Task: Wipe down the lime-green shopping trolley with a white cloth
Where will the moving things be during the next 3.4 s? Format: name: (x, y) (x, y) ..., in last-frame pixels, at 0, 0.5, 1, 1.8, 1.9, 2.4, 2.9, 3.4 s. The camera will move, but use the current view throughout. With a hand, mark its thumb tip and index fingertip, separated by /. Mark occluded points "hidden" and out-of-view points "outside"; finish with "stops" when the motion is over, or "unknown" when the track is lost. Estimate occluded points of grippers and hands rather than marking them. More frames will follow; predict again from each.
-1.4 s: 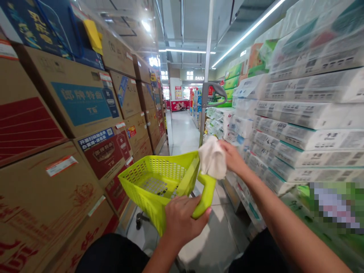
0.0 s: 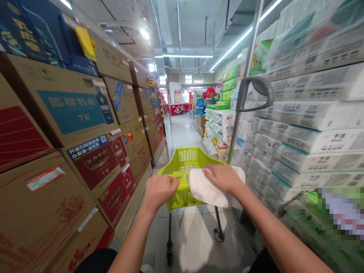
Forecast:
white cloth: (215, 187) (207, 182) (214, 179) (208, 180) (208, 184) (209, 179) (225, 184) (249, 173)
left hand: (174, 178)/(169, 187) (180, 178)/(174, 185) (178, 176)/(174, 182) (176, 177)/(172, 181) (176, 176)/(171, 181) (170, 175)/(166, 181) (171, 176)/(166, 182) (159, 176)/(159, 180)
right hand: (203, 171)/(207, 174) (185, 168)/(194, 173) (194, 181)/(197, 168) (188, 173)/(195, 169) (188, 170)/(197, 173) (198, 173)/(202, 171) (229, 172)/(231, 180) (256, 161)/(245, 165)

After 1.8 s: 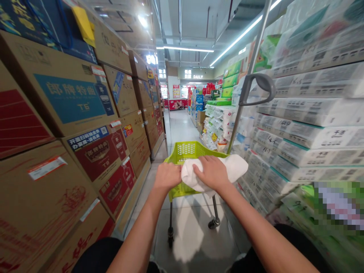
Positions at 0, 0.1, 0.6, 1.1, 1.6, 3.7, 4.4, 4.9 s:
lime-green shopping trolley: (191, 167) (191, 167) (191, 167) (196, 169) (196, 169) (190, 174) (190, 179) (198, 178)
white cloth: (213, 171) (213, 176) (214, 171) (230, 176) (254, 166) hidden hidden hidden
left hand: (182, 168)/(177, 173) (182, 168)/(176, 173) (176, 167)/(171, 172) (177, 167)/(171, 174) (164, 167)/(164, 172) (178, 160)/(180, 159) (185, 178)/(176, 164) (178, 172)/(170, 179)
right hand: (194, 165)/(200, 162) (194, 162)/(201, 165) (204, 165)/(207, 163) (234, 165)/(234, 172) (261, 154)/(251, 158) unknown

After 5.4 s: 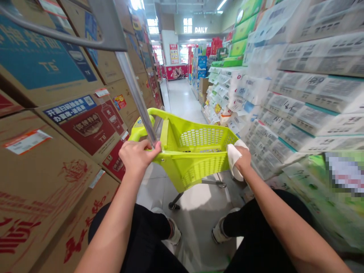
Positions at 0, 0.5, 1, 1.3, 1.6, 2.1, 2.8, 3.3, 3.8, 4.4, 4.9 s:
lime-green shopping trolley: (192, 152) (195, 147) (198, 145) (192, 147) (196, 144) (195, 147) (188, 149) (187, 148) (191, 148) stops
white cloth: (236, 159) (203, 160) (198, 157) (230, 154) (221, 151) (226, 153) (232, 158) (217, 160) (197, 159) (226, 153) (227, 158)
left hand: (158, 142)/(149, 150) (165, 138)/(155, 145) (172, 137)/(164, 144) (167, 137)/(158, 144) (174, 134)/(167, 141) (173, 138)/(165, 146) (153, 139)/(145, 145) (152, 138)/(144, 143) (155, 137)/(148, 144) stops
right hand: (232, 152)/(232, 153) (195, 157)/(194, 151) (187, 151)/(187, 147) (216, 151)/(217, 151) (207, 147)/(207, 147) (210, 150)/(210, 151) (224, 155)/(223, 155) (204, 148)/(209, 155) (184, 153)/(186, 154) (211, 146)/(215, 151) (217, 149)/(218, 153)

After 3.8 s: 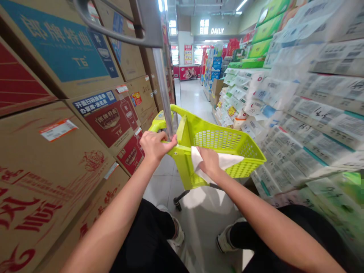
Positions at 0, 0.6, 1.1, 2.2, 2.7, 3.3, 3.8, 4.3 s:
lime-green shopping trolley: (208, 150) (206, 147) (207, 148) hidden (208, 146) (214, 145) (215, 143) (205, 151)
white cloth: (212, 162) (242, 158) (243, 164) (219, 188) (222, 184) (230, 178) (221, 183) (216, 189)
right hand: (199, 155)/(200, 156) (227, 150)/(229, 156) (232, 154)/(233, 158) (195, 186)/(201, 187) (208, 177)/(213, 180) (217, 173)/(220, 178) (199, 174)/(202, 179) (211, 192)/(219, 189)

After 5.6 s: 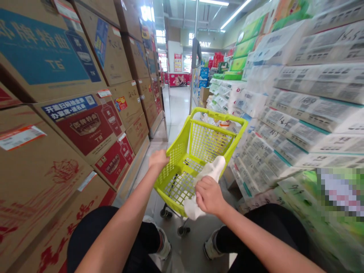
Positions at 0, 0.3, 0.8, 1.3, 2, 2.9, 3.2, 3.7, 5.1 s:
lime-green shopping trolley: (196, 162) (196, 163) (198, 160) (195, 160) (195, 160) (195, 154) (193, 152) (195, 159) (193, 163)
white cloth: (206, 186) (226, 161) (200, 189) (232, 145) (231, 147) (215, 156) (212, 161) (204, 187) (236, 161)
left hand: (170, 157)/(166, 156) (170, 158)/(166, 156) (170, 155)/(165, 154) (169, 156)/(165, 155) (169, 156)/(165, 154) (172, 151)/(168, 150) (171, 151)/(167, 149) (172, 154)/(167, 152) (197, 189)/(192, 185)
right hand: (199, 189)/(201, 191) (219, 163)/(220, 166) (186, 199)/(190, 201) (223, 150)/(224, 153) (219, 152)/(222, 153) (205, 155)/(206, 156) (198, 165)/(200, 166) (189, 194)/(192, 195) (225, 159)/(224, 162)

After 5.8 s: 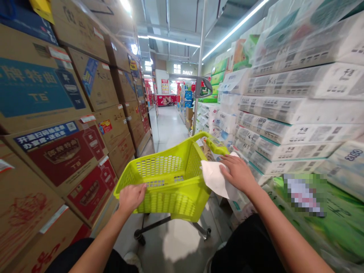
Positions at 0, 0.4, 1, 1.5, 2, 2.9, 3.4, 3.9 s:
lime-green shopping trolley: (171, 178) (168, 178) (171, 176) (169, 173) (171, 171) (176, 171) (174, 169) (179, 168)
white cloth: (221, 177) (205, 173) (242, 144) (201, 165) (189, 170) (195, 167) (203, 157) (191, 168)
left hand: (145, 185)/(142, 191) (150, 177)/(150, 176) (197, 201)/(197, 191) (168, 184)/(166, 194) (157, 180)/(155, 189) (144, 175)/(145, 180) (143, 174)/(146, 177) (157, 172)/(153, 179)
right hand: (221, 168)/(218, 163) (217, 156)/(214, 164) (257, 136)/(251, 132) (191, 167)/(188, 163) (179, 179)/(170, 168) (183, 175)/(178, 162) (201, 160)/(200, 159) (177, 177)/(174, 163)

